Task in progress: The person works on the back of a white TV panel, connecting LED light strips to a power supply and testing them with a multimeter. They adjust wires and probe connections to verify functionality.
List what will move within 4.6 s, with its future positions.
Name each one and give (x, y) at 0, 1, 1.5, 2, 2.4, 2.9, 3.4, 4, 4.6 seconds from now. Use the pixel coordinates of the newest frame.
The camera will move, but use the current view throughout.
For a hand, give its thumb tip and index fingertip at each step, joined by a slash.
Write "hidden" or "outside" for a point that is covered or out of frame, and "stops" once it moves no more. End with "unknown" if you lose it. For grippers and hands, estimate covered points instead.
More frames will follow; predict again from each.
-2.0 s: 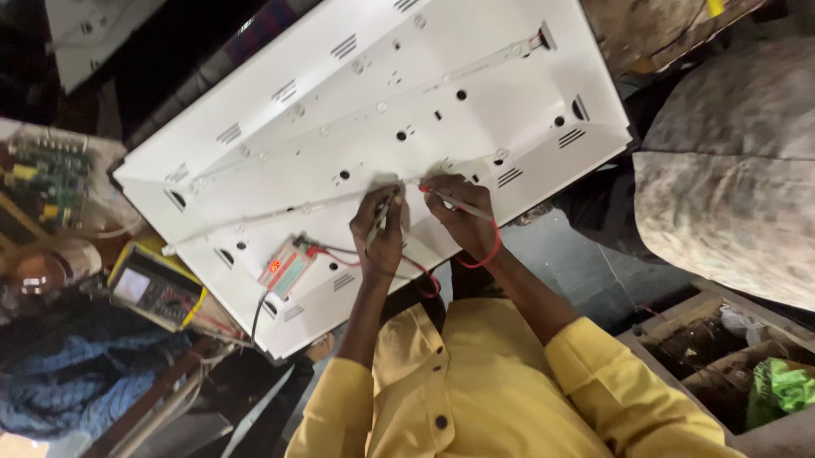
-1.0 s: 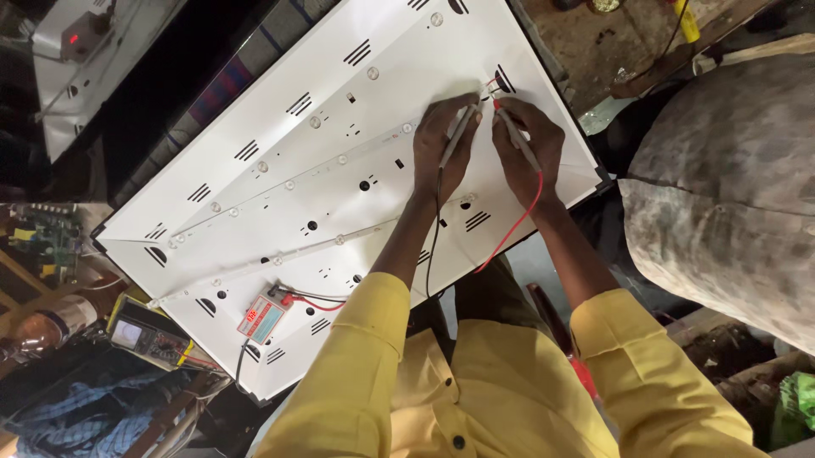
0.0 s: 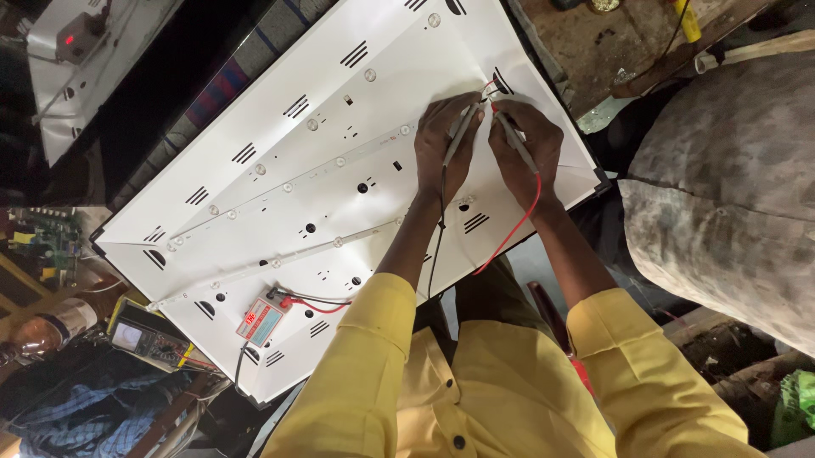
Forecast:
grey test probe with red tip and lead: (513, 139) (509, 144) (507, 148) (507, 152) (500, 155) (492, 158) (488, 163) (484, 159) (518, 146)
grey test probe with black tip and lead: (458, 136) (455, 138) (465, 145) (462, 147) (460, 152) (454, 157) (453, 161) (450, 158) (446, 128)
left hand: (479, 114)/(477, 97) (470, 119)/(473, 100) (470, 130)/(472, 106) (468, 132)/(471, 110) (466, 138)/(469, 115) (460, 138)/(461, 120) (457, 148)/(456, 127) (455, 145)/(455, 123) (458, 105)/(458, 87)
right hand: (495, 120)/(497, 102) (490, 125)/(491, 106) (489, 128)/(489, 113) (488, 131)/(487, 116) (486, 140)/(485, 124) (475, 142)/(476, 133) (474, 152)/(470, 141) (473, 154)/(468, 142) (494, 125)/(495, 109)

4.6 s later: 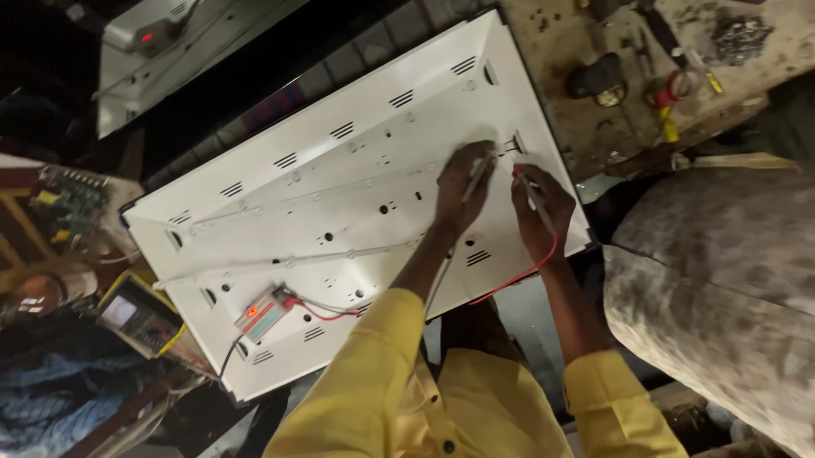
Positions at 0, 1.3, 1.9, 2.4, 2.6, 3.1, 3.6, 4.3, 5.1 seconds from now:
grey test probe with red tip and lead: (537, 204) (423, 194) (419, 176) (492, 127) (491, 127) (490, 126) (484, 126) stops
grey test probe with black tip and lead: (475, 179) (403, 188) (409, 183) (483, 123) (483, 126) stops
black-handled soldering iron: (662, 32) (662, 32) (662, 32) outside outside (703, 77) (567, 150) (567, 158) (645, 110)
left hand: (488, 162)/(490, 148) (410, 162)/(434, 168) (433, 159)/(428, 153) (495, 124)/(496, 104) (493, 123)/(495, 105) (490, 124)/(493, 105) stops
right hand: (519, 183)/(520, 170) (637, 158)/(641, 152) (695, 89)/(696, 78) (675, 18)/outside (676, 1)/outside (692, 101)/(693, 95) (558, 171)/(568, 154) (556, 175)/(562, 156) (629, 129)/(638, 110)

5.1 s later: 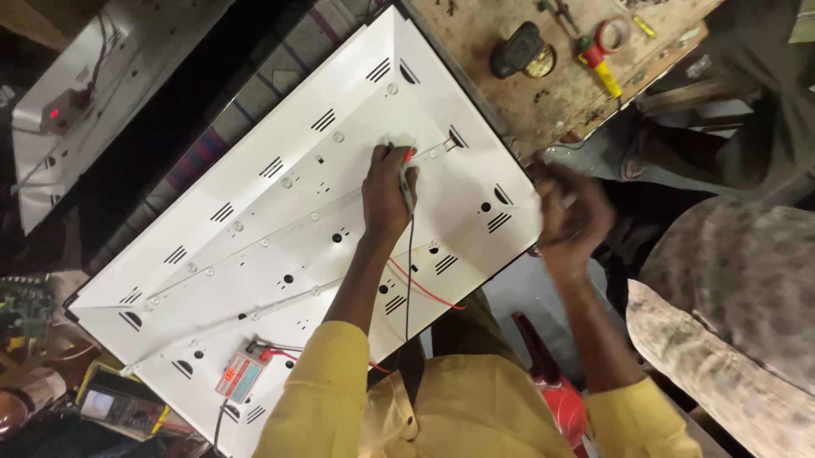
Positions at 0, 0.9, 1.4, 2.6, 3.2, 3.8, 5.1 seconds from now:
grey test probe with red tip and lead: (406, 174) (327, 321) (322, 350) (327, 411) (312, 431) (313, 384) (286, 396)
grey test probe with black tip and lead: (401, 178) (323, 335) (317, 359) (326, 425) (309, 440) (310, 393) (284, 407)
black-handled soldering iron: (550, 181) (593, 56) hidden (566, 71) hidden hidden hidden
left hand: (410, 169)/(409, 150) (341, 309)/(332, 292) (321, 349)/(318, 319) (336, 403)/(323, 380) (314, 417)/(308, 391) (315, 375)/(309, 358) (302, 378)/(296, 368)
right hand: (548, 182)/(555, 161) (605, 61)/(614, 48) (612, 45)/(630, 29) (576, 96)/(578, 77) (373, 364)/(363, 354) (422, 404)/(412, 404) (416, 382)/(412, 376)

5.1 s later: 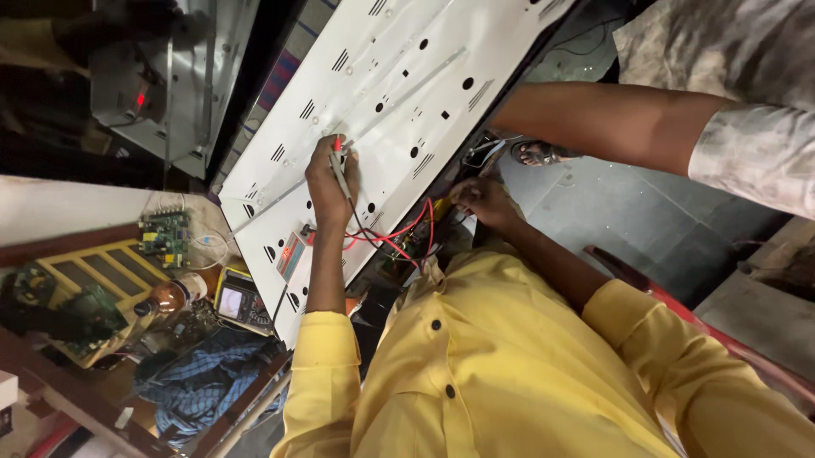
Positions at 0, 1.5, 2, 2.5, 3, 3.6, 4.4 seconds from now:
grey test probe with red tip and lead: (339, 168) (372, 153) (344, 142) (342, 101) outside outside outside
grey test probe with black tip and lead: (339, 178) (370, 157) (343, 154) (328, 132) (283, 76) outside (300, 10)
left hand: (349, 154)/(343, 141) (372, 143)/(363, 119) (353, 126)/(342, 114) (324, 87)/(331, 69) (281, 29)/(277, 14) outside outside
right hand: (458, 198)/(454, 195) (421, 133)/(418, 109) (395, 127)/(391, 112) (375, 141)/(352, 107) outside outside outside

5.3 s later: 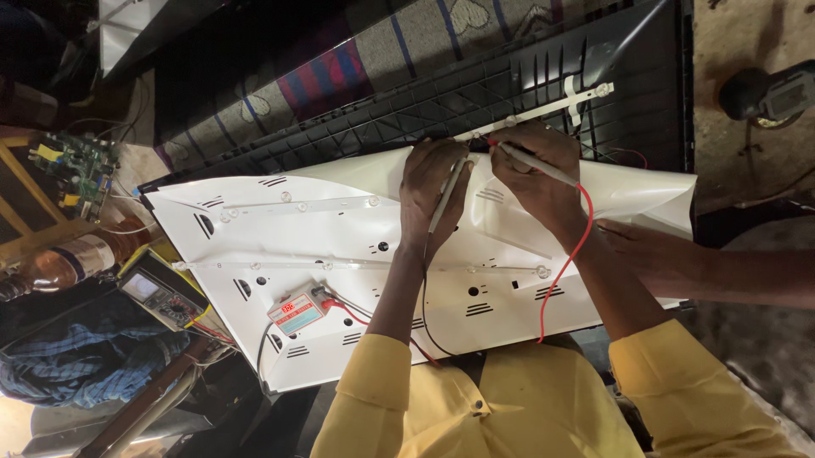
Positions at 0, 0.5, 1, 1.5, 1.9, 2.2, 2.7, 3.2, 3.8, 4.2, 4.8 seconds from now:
grey test probe with red tip and lead: (535, 162) (533, 164) (531, 164) (535, 168) (536, 170) (539, 173) (542, 176) (578, 190) (509, 416) (438, 430) outside
grey test probe with black tip and lead: (447, 193) (455, 197) (455, 190) (455, 187) (455, 190) (461, 188) (462, 186) (456, 199) (423, 412) outside outside
left hand: (465, 163)/(465, 151) (470, 161)/(471, 152) (468, 163)/(470, 150) (471, 165)/(471, 150) (471, 167)/(472, 156) (475, 169)/(476, 156) (476, 172)/(478, 158) (481, 181)/(482, 160) (444, 391)/(454, 369) outside/(450, 448) outside
right hand: (494, 148)/(497, 134) (491, 150)/(491, 136) (498, 151)/(495, 136) (499, 156)/(498, 145) (499, 158)/(498, 147) (505, 161)/(504, 153) (504, 167)/(504, 158) (533, 172)/(537, 154) (494, 409)/(480, 392) outside/(465, 452) outside

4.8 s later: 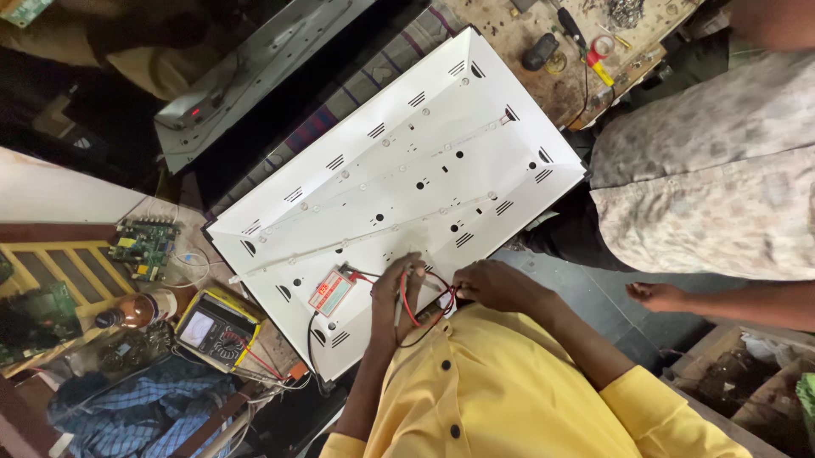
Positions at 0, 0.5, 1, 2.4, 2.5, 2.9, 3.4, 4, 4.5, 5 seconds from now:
grey test probe with red tip and lead: (415, 271) (422, 265) (435, 271) (423, 254) (424, 257) (427, 263) (428, 262) (430, 261) (433, 258) (439, 260)
grey test probe with black tip and lead: (399, 303) (400, 291) (429, 289) (429, 255) stops
left hand: (420, 271)/(418, 255) (420, 258)/(416, 243) (453, 284)/(434, 248) (398, 280)/(392, 253) (390, 280)/(384, 257) (360, 297)/(323, 271) (357, 308)/(333, 288) (355, 308)/(329, 290) stops
right hand: (459, 295)/(463, 292) (454, 289)/(459, 284) (452, 273)/(449, 266) (441, 269)/(449, 266) (443, 269)/(450, 265) (443, 273)/(452, 268) (447, 272)/(456, 267) (451, 266)/(456, 261) (454, 263)/(459, 258) (462, 256)/(458, 252)

